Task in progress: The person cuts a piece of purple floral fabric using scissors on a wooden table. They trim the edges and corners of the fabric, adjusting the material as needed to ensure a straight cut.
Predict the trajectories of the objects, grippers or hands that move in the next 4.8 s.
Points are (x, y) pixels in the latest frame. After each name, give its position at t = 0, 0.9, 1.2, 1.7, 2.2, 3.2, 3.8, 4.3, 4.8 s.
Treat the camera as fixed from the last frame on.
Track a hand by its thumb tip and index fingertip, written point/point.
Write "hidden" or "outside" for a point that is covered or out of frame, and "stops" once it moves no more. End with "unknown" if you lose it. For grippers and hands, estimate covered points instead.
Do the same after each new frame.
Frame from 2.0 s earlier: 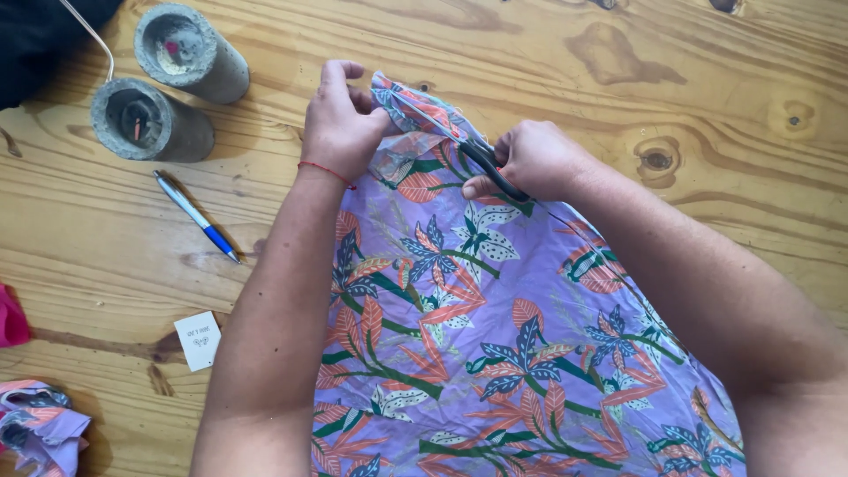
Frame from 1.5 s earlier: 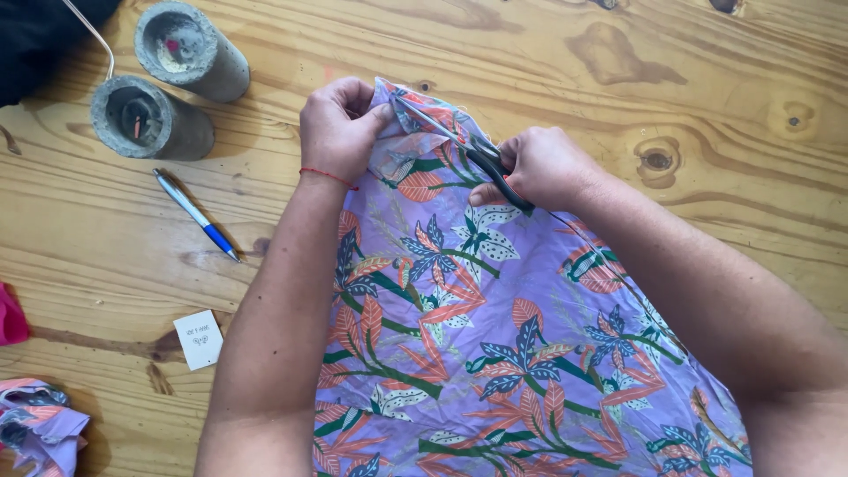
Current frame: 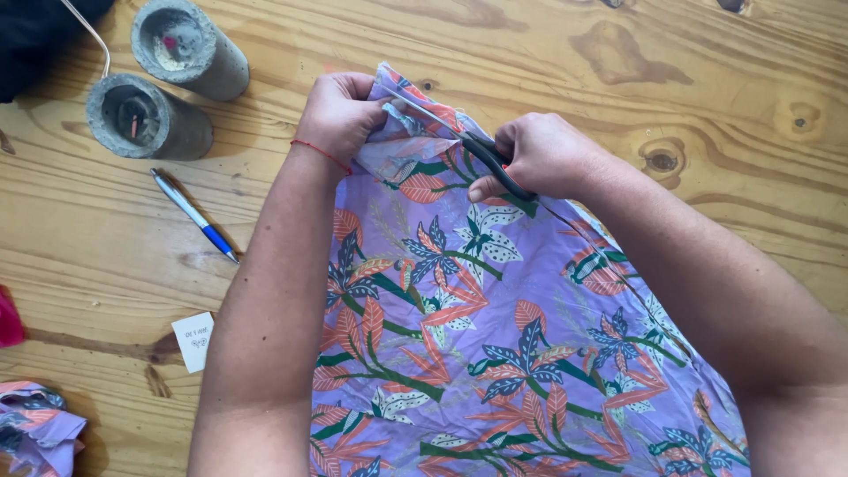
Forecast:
scissors with black and red handles: (462, 136) (448, 129) (448, 130) (450, 128) (446, 130) (699, 36) (775, 378) (816, 377) (797, 336)
large purple floral fabric: (490, 325) (489, 324) (490, 324) (490, 325) (490, 325) (492, 347) (523, 397) (524, 390) (525, 416)
long purple floral fabric offcut: hidden hidden hidden hidden hidden (662, 179) (639, 251) stops
left hand: (410, 104)/(404, 106) (404, 118)/(412, 106) (407, 113)/(406, 110) (405, 112)/(413, 98) (395, 103)/(400, 106) (347, 75)/(335, 42) (454, 197)/(448, 153) (526, 368)/(548, 309) outside
right hand: (469, 200)/(517, 175) (450, 189)/(500, 165) (448, 188)/(502, 167) (446, 185)/(498, 180) (448, 195)/(501, 173) (731, 48)/(721, 31) (706, 386)/(738, 391) (778, 406)/(814, 411) (798, 363)/(824, 348)

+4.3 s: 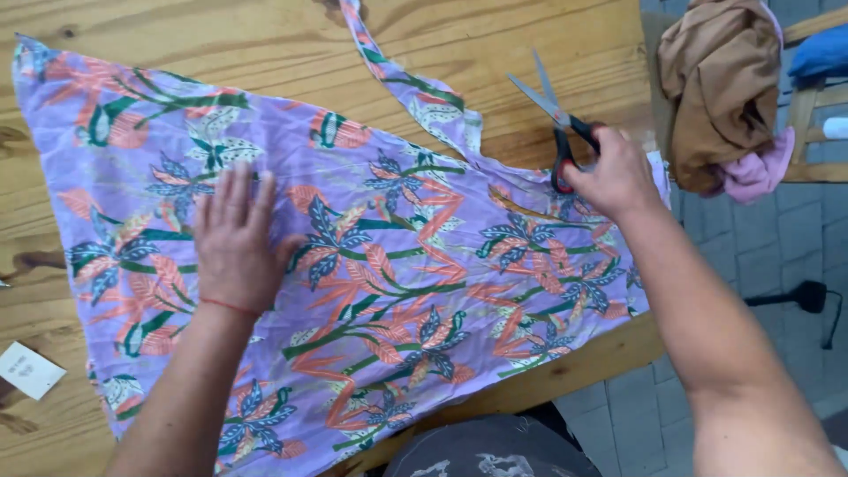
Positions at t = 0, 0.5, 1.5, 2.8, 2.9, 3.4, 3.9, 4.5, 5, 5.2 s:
scissors with black and red handles: (562, 122) (531, 95) (530, 98) (530, 98) (524, 96) (578, 116) (685, 349) (641, 388) stops
large purple floral fabric: (311, 258) (329, 279) (361, 282) (357, 301) (357, 301) (357, 301) (368, 285) stops
left hand: (305, 240)/(271, 177) (490, 356)/(481, 296) (592, 371)/(606, 302) (586, 369)/(595, 320) (588, 373)/(605, 329) (597, 384)/(609, 320) (591, 318)/(582, 310) (590, 344)/(586, 339) (585, 337)/(582, 334) (586, 338)/(585, 336)
right hand: (561, 165)/(589, 153) (558, 120)/(565, 95) (672, 279)/(686, 273) (563, 124)/(573, 103) (554, 125)/(567, 101) (609, 148)/(607, 145) (684, 383)/(692, 367) (652, 427)/(659, 406) (651, 431)/(655, 412) (653, 433)/(656, 419)

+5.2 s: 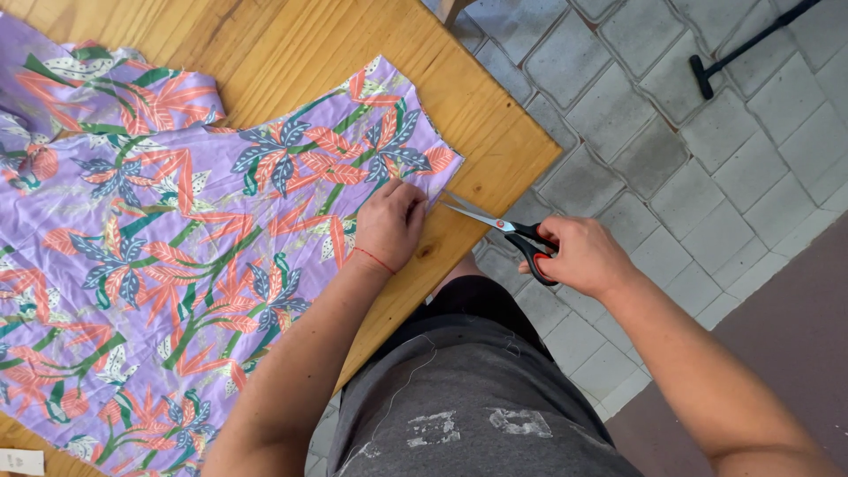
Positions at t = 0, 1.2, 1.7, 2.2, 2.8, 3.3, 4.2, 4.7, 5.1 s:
scissors with black and red handles: (506, 227) (476, 219) (471, 224) (466, 224) (465, 234) (452, 242) (450, 238) (445, 232) (442, 236)
left hand: (424, 204)/(419, 203) (416, 245)/(425, 213) (419, 258)/(426, 221) (420, 260)/(429, 220) (420, 261)/(430, 220) (409, 260)/(421, 216) stops
right hand: (529, 265)/(536, 247) (498, 257)/(506, 243) (487, 260)/(500, 247) (468, 265)/(498, 251) (465, 273)/(491, 265) (464, 285)/(468, 281) (438, 280)/(469, 278) (447, 267)/(466, 271) (442, 275)/(455, 275)

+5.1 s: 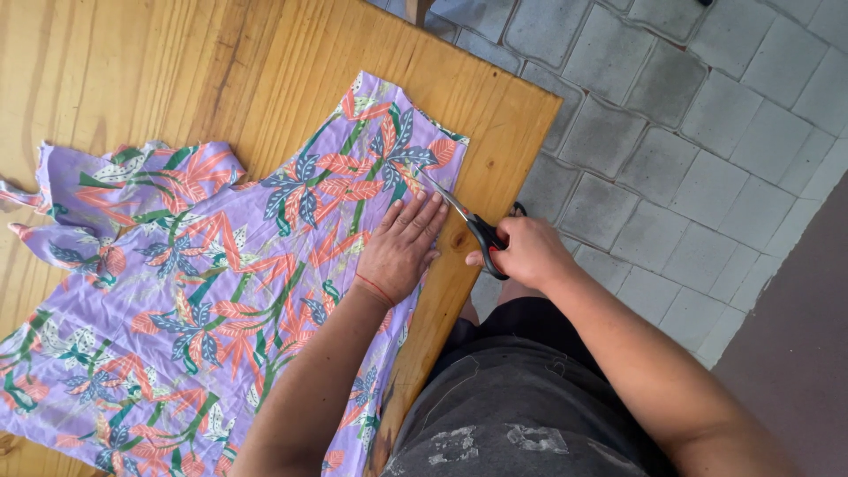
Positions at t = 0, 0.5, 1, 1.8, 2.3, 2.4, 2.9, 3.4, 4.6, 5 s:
scissors with black and red handles: (470, 220) (465, 220) (458, 212) (451, 208) (446, 201) (446, 201) (441, 197) (441, 196) (434, 186) (427, 184)
left hand: (447, 255)/(449, 208) (440, 248)/(447, 209) (410, 230)/(401, 172) stops
right hand: (482, 257)/(495, 253) (460, 258)/(487, 262) (446, 253)/(484, 261) (452, 248)/(469, 259) (433, 237)/(468, 249) (447, 238)/(465, 249) (447, 236)/(457, 243) (450, 236)/(456, 242) (425, 223)/(449, 236) (414, 225)/(438, 236)

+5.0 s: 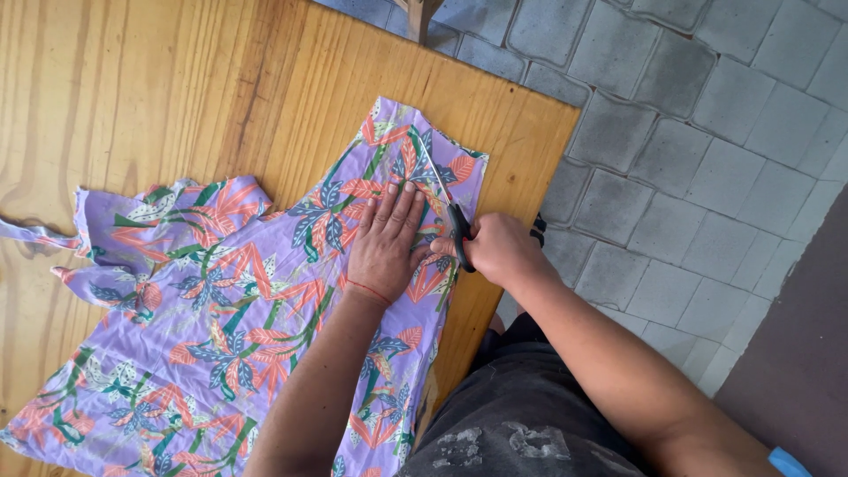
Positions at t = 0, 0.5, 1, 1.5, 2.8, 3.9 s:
scissors with black and red handles: (452, 205) (446, 202) (442, 197) (440, 199) (432, 181) (429, 169)
right hand: (441, 247)/(464, 255) (431, 242)/(458, 258) (436, 240)/(450, 250) (432, 241)/(451, 254) (427, 222)/(435, 233) (422, 209)/(426, 226)

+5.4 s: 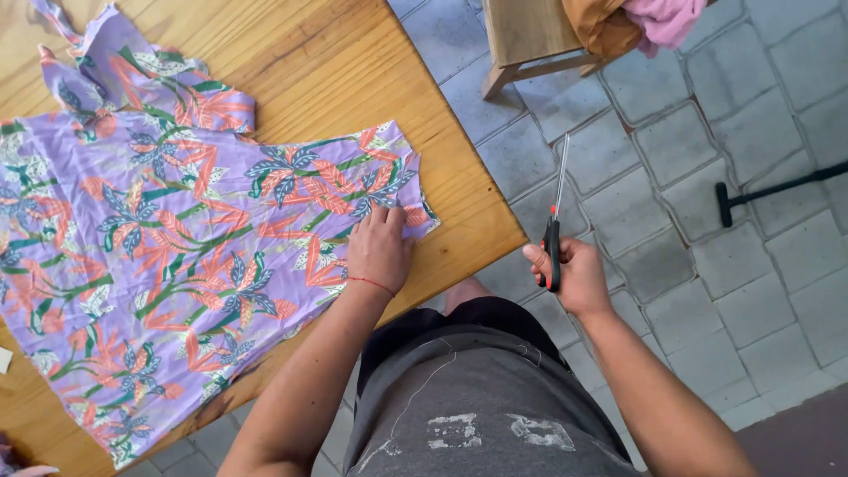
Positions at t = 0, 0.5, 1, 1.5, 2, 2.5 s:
scissors with black and red handles: (554, 220) (544, 213) (533, 216) (549, 202) (430, 113) (327, 82)
small purple floral fabric scrap: (417, 216) (414, 214) (414, 217) (469, 241) hidden hidden
left hand: (411, 243)/(400, 223) (408, 235)/(402, 230) (404, 232)/(406, 233) (453, 227)/(450, 230) (378, 273)/(326, 216) (335, 326)/(277, 295)
right hand: (523, 248)/(538, 258) (521, 248)/(538, 255) (511, 254)/(528, 258) (520, 240)/(535, 237) (446, 157)/(462, 145) (359, 98)/(360, 77)

